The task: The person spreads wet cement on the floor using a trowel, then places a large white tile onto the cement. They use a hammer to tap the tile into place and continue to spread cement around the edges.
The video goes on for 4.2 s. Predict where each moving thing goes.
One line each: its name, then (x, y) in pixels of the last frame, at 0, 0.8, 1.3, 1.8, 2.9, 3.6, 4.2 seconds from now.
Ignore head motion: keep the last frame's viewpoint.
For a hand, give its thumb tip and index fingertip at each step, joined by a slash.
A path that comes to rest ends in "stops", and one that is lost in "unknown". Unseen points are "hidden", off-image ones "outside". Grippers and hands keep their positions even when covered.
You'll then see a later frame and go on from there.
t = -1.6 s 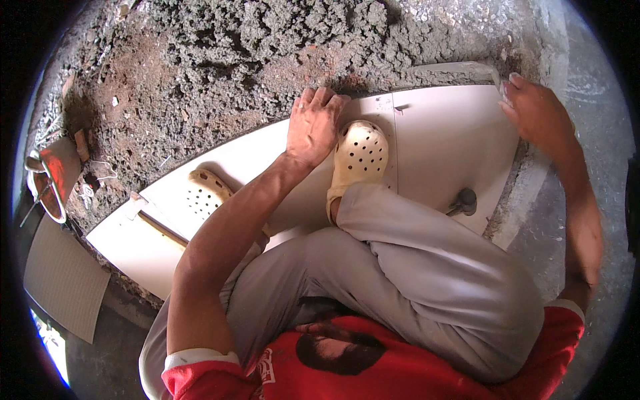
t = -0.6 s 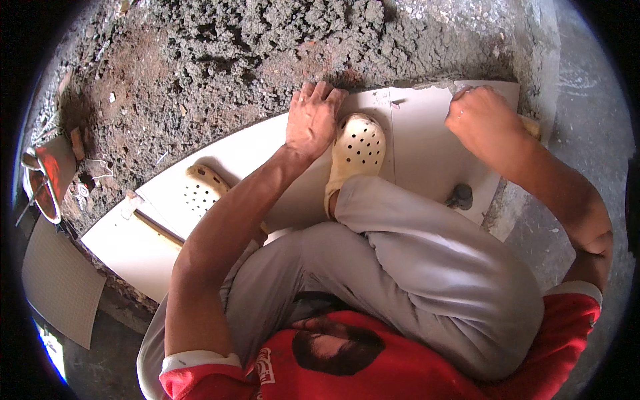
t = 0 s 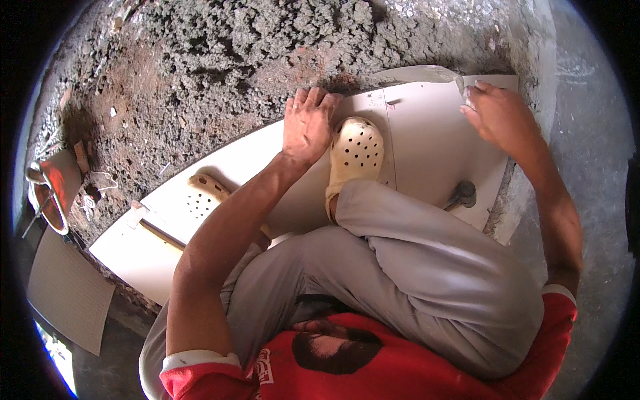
steel trowel with wooden handle: (445, 76) (465, 82) (483, 84) (483, 90) (473, 63) (457, 60) (467, 55)
left hand: (337, 120)/(336, 96) (328, 118)/(332, 97) (327, 120)/(330, 99) (326, 117)/(329, 99) (303, 105)/(314, 94) (301, 104)/(308, 94) (266, 74)/(272, 64)
right hand: (469, 109)/(475, 96) (491, 110)/(491, 97) (503, 111)/(507, 99) (501, 116)/(507, 107) (466, 45)/(462, 50) (442, 32)/(441, 43) (467, 43)/(461, 42)

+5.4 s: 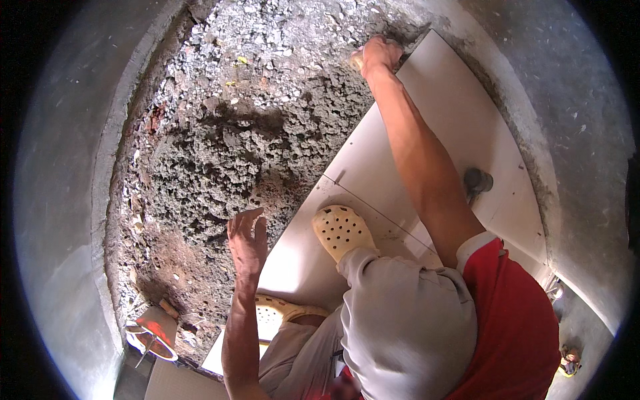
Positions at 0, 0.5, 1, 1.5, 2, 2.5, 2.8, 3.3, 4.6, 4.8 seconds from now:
steel trowel with wooden handle: (392, 47) (391, 39) (394, 33) (393, 31) (462, 25) (458, 22) (450, 20) (443, 17) (429, 20) (415, 31)
left hand: (260, 220)/(259, 211) (259, 219)/(257, 210) (260, 218)/(258, 209) (258, 218)/(257, 209) (252, 213)/(251, 205) (253, 213)/(252, 205) (254, 213)/(253, 204) (254, 214)/(253, 205) (237, 222)/(235, 212) (216, 238)/(214, 228)
right hand: (375, 39)/(376, 42) (366, 35)/(371, 38) (359, 35)/(368, 33) (373, 29)/(374, 36) (480, 46)/(482, 34) (479, 37)/(483, 31) (471, 35)/(473, 31) (470, 25)/(468, 20) (435, 33)/(442, 32) (407, 49)/(412, 58)

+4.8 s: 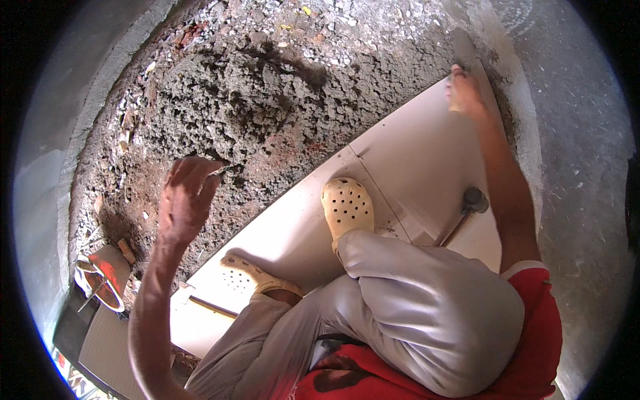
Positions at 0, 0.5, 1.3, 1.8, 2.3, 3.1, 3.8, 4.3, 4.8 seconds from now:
steel trowel with wooden handle: (462, 55) (421, 77) (364, 50) (272, 92) (184, 118) (198, 179) (211, 109) (198, 107) (270, 43)
left hand: (215, 178)/(216, 167) (172, 241)/(169, 225) (184, 249)/(179, 234) (189, 280)/(183, 270) (184, 270)/(179, 260) (183, 268)/(179, 258) (188, 266)/(183, 256) (190, 260)/(185, 250) (189, 258)/(185, 248)
right hand: (450, 67)/(449, 77) (399, 96)/(401, 106) (391, 75)/(399, 72) (290, 108)/(301, 124) (201, 117)/(213, 109) (252, 183)/(247, 165) (262, 117)/(274, 107) (245, 99)/(259, 90) (297, 58)/(314, 47)

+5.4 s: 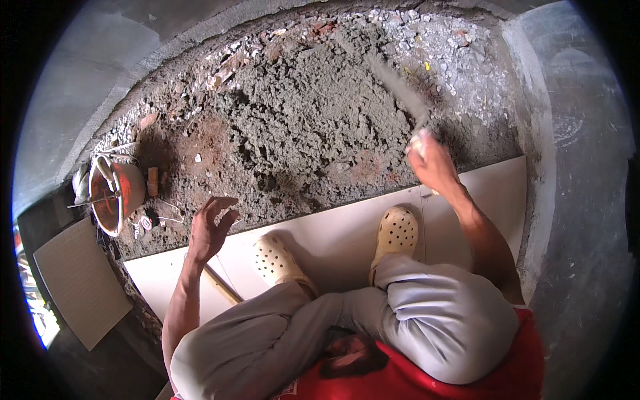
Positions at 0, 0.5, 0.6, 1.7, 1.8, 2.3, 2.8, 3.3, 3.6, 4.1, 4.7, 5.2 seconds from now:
steel trowel with wooden handle: (408, 100) (446, 84) (433, 87) (480, 92) stops
large orange bucket with yellow handle: hidden hidden hidden (393, 381) (393, 381) (393, 381) (393, 381) (397, 381) (413, 380) outside (168, 170) (127, 205)
left hand: (235, 213)/(233, 201) (233, 216)/(230, 203) (230, 214)/(229, 202) (144, 335)/(156, 331) (134, 350)/(154, 350) (126, 351)/(131, 337) (111, 349)/(110, 325) (148, 360)/(148, 340) (118, 339)/(126, 331) (200, 298)/(240, 303) (115, 178)/(146, 170) (64, 249)/(105, 241)
right hand: (411, 141)/(420, 130) (437, 114)/(446, 105) (435, 116)/(443, 107) (412, 288)/(417, 279) (379, 349)/(379, 344) outside outside outside outside unknown

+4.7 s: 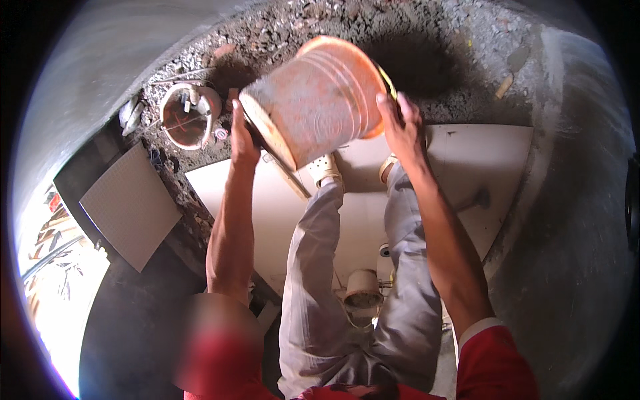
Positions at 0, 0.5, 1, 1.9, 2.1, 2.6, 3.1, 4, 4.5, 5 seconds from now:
steel trowel with wooden handle: (513, 68) (513, 68) (513, 68) (513, 68) (513, 68) (513, 68) (513, 68) (520, 78) (536, 99) (508, 99)
large orange bucket with yellow handle: (315, 103) (344, 131) (428, 229) (408, 277) (403, 280) (412, 286) (435, 290) hidden hidden hidden
left hand: (233, 102)/(253, 94) (253, 157)/(261, 148) (329, 185)/(331, 166) (239, 245)/(235, 235) (244, 262)/(241, 253) (257, 276)/(260, 272) (269, 299)/(267, 294) (295, 149)/(291, 148) (312, 128)/(312, 123) (338, 146)/(342, 131)
right hand: (374, 105)/(393, 90) (418, 131)/(412, 133) (469, 283)/(466, 275) (395, 300)/(396, 300) (393, 299)/(396, 300) (416, 290)/(419, 289) (448, 183)/(454, 176) (516, 77)/(520, 85) (529, 94)/(534, 97) (507, 93)/(508, 91)

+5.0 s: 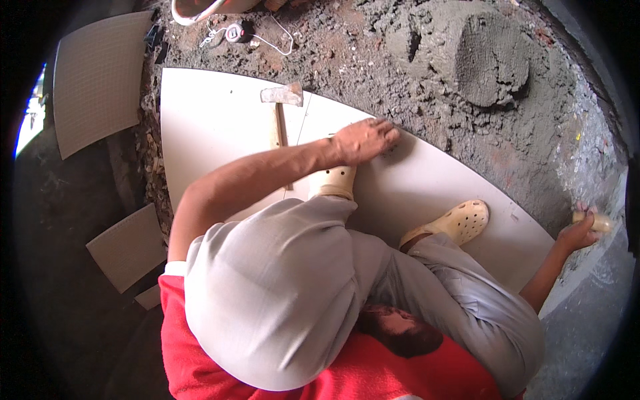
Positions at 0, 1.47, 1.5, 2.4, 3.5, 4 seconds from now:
steel trowel with wooden handle: (592, 219) (551, 108) (540, 101) (500, 117) (451, 81) (440, 70)
metal hammer with wooden handle: (279, 128) (278, 129) (277, 128) (245, 141) stops
metal nail: (388, 148) (239, 175) stops
left hand: (377, 145)/(393, 130) (288, 129)/(272, 126) (286, 130)/(270, 127) (249, 143)/(234, 142) (249, 138)/(231, 138) (238, 141)/(223, 138)
right hand: (592, 211)/(590, 210) (548, 175)/(548, 158) (546, 177)/(545, 161) (499, 194)/(508, 186) (444, 108)/(454, 111) (461, 125)/(461, 128)

